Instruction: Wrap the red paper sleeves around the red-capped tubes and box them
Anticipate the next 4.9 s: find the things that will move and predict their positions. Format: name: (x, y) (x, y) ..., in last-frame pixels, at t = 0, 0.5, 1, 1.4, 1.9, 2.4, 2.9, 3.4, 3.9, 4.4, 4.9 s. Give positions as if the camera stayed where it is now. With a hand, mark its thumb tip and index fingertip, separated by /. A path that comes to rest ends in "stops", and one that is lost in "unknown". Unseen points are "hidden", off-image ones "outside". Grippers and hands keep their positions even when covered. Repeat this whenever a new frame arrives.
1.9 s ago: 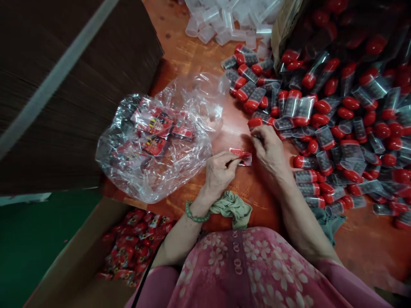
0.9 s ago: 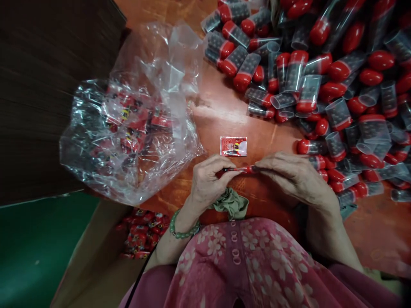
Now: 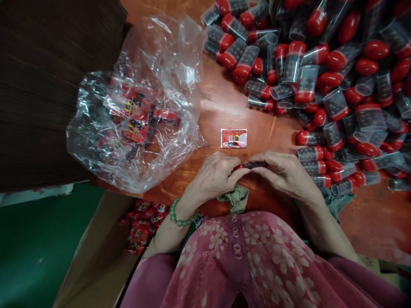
red-capped clear tube: (253, 165) (251, 178) (267, 186) (253, 177) (246, 168) (246, 165) (249, 163) (249, 159) (249, 157) (248, 156) (253, 156)
red printed sleeve: (238, 168) (237, 176) (241, 185) (224, 173) (220, 153) (228, 144) (231, 142) (232, 141) (235, 138) stops
left hand: (248, 171)/(238, 176) (248, 184)/(241, 185) (256, 185)/(244, 171) (240, 183)/(246, 179) (232, 163)/(241, 160) (242, 158)/(242, 153) (247, 155)/(240, 151) (248, 152)/(247, 151) (244, 151)/(243, 147) (251, 148)/(246, 145) (254, 148)/(253, 145)
right hand: (255, 171)/(248, 167) (252, 183)/(245, 180) (265, 190)/(267, 179) (255, 185)/(255, 168) (245, 174)/(248, 163) (240, 173)/(239, 169) (240, 169)/(240, 162) (241, 165)/(239, 164) (243, 165)/(241, 164) (242, 162)/(242, 162) (247, 159)/(242, 161)

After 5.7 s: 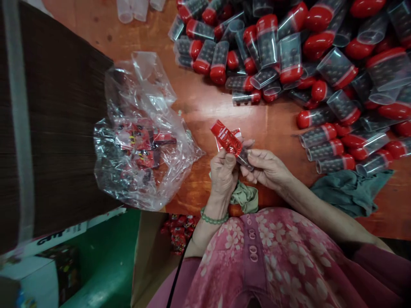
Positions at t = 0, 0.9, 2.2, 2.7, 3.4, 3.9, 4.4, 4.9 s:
red-capped clear tube: (243, 157) (244, 155) (240, 156) (239, 154) (234, 155) (230, 151) stops
red printed sleeve: (227, 139) (226, 140) (217, 142) (218, 139) (206, 146) (208, 146) (217, 146) (224, 149)
left hand: (231, 153)/(242, 141) (239, 149)/(242, 146) (234, 150)/(233, 144) (227, 146)/(228, 143) (221, 150)/(222, 147) (220, 152)/(227, 144) (224, 150)/(225, 148) (232, 155)/(238, 148)
right hand: (248, 156)/(244, 165) (237, 161)/(238, 161) (231, 165)/(231, 159) (232, 164)/(238, 154) (229, 164)/(229, 155) (225, 158)/(226, 151) (231, 157)/(231, 143) (236, 160)/(240, 151)

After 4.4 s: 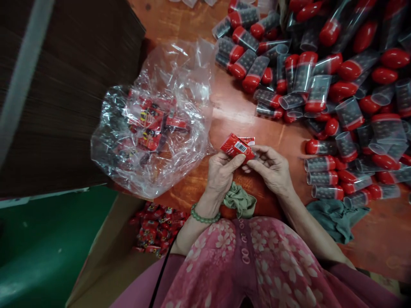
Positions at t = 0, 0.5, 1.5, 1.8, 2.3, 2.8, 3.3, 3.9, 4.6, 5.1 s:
red-capped clear tube: (247, 153) (246, 155) (234, 173) (231, 171) (203, 194) hidden hidden hidden hidden hidden
red printed sleeve: (237, 149) (243, 154) (231, 173) (230, 172) (203, 194) hidden hidden hidden hidden hidden
red-capped clear tube: (358, 198) (358, 198) (358, 198) (358, 198) (358, 198) (358, 198) (358, 198) (358, 198) (360, 199) (309, 188)
red printed sleeve: (249, 141) (249, 141) (249, 141) (249, 141) (249, 141) (249, 141) (249, 141) (249, 141) (242, 142) (240, 140)
blue-grey cloth: (336, 219) (336, 219) (336, 219) (336, 219) (336, 219) (322, 216) (334, 223) (336, 225) (368, 232) (368, 232)
left hand: (246, 155)/(242, 153) (254, 161)/(256, 156) (239, 184)/(231, 156) (230, 178)/(230, 161) (199, 198)/(197, 184) unknown
right hand: (248, 163)/(249, 150) (252, 167)/(255, 160) (244, 181)/(251, 174) (243, 178)/(247, 171) (232, 193)/(231, 179) (324, 221)/(322, 202) (331, 228)/(320, 224) (349, 218)/(345, 218) (353, 193)/(382, 196) (306, 191)/(309, 175)

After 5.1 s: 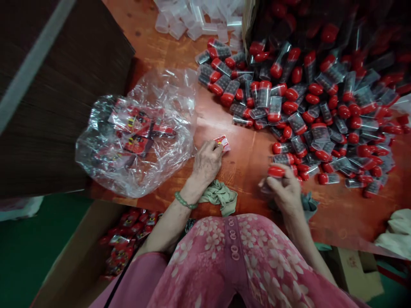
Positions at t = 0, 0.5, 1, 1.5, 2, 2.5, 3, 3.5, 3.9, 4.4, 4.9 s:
red-capped clear tube: (274, 176) (276, 188) (262, 159) (245, 176) (241, 179) (242, 178) (241, 167) (239, 166) (239, 167) stops
red printed sleeve: (221, 144) (222, 143) (231, 162) (232, 177) (227, 182) (232, 184) (222, 168) (221, 166) (222, 168) (220, 179) (225, 173)
left hand: (226, 151)/(224, 151) (221, 145)/(222, 150) (230, 162)/(231, 163) (229, 176)/(229, 179) (232, 186)/(231, 185) (240, 185)/(236, 191) (232, 168)/(233, 168) (233, 165)/(233, 167) (234, 166)/(234, 168) (231, 171)/(230, 173) (230, 170)/(233, 174)
right hand: (271, 179)/(274, 168) (278, 191)/(270, 178) (255, 167)/(256, 158) (245, 181)/(239, 175) (239, 183)/(232, 178) (238, 181)/(234, 178) (237, 168)/(233, 164) (235, 167)/(233, 162) (234, 170)/(230, 160) (230, 175)/(227, 169) (237, 174)/(236, 165)

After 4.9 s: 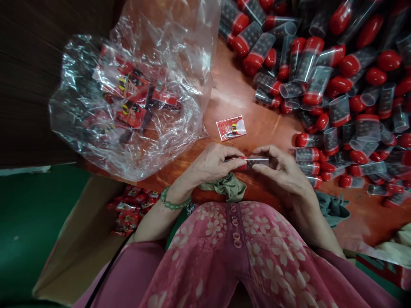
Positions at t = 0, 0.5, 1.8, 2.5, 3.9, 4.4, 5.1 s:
red-capped clear tube: (254, 163) (260, 165) (259, 144) (247, 140) (243, 141) (239, 138) (238, 137)
red printed sleeve: (236, 163) (243, 164) (235, 129) (234, 115) (226, 115) (220, 114) (216, 113)
left hand: (244, 162)/(245, 165) (253, 166)/(251, 168) (247, 150)/(246, 146) (237, 137)/(242, 133) (239, 127)/(236, 123) (236, 121)/(238, 119) (235, 120)/(236, 122)
right hand: (252, 167)/(252, 156) (258, 169)/(254, 164) (258, 146)/(257, 139) (248, 149)/(249, 137) (238, 146)/(241, 141) (236, 143)/(237, 139) (234, 142)/(232, 136)

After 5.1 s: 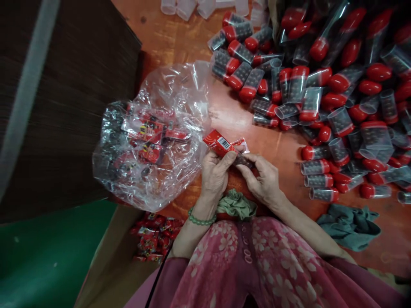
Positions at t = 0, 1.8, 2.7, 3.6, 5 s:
red-capped clear tube: (242, 161) (239, 153) (242, 157) (240, 158) (246, 158)
red printed sleeve: (220, 145) (231, 135) (227, 137) (221, 146) (231, 142)
right hand: (239, 166)/(237, 161) (241, 155)/(237, 152) (240, 163)/(233, 166) (237, 165)/(235, 173) (240, 165)/(241, 169)

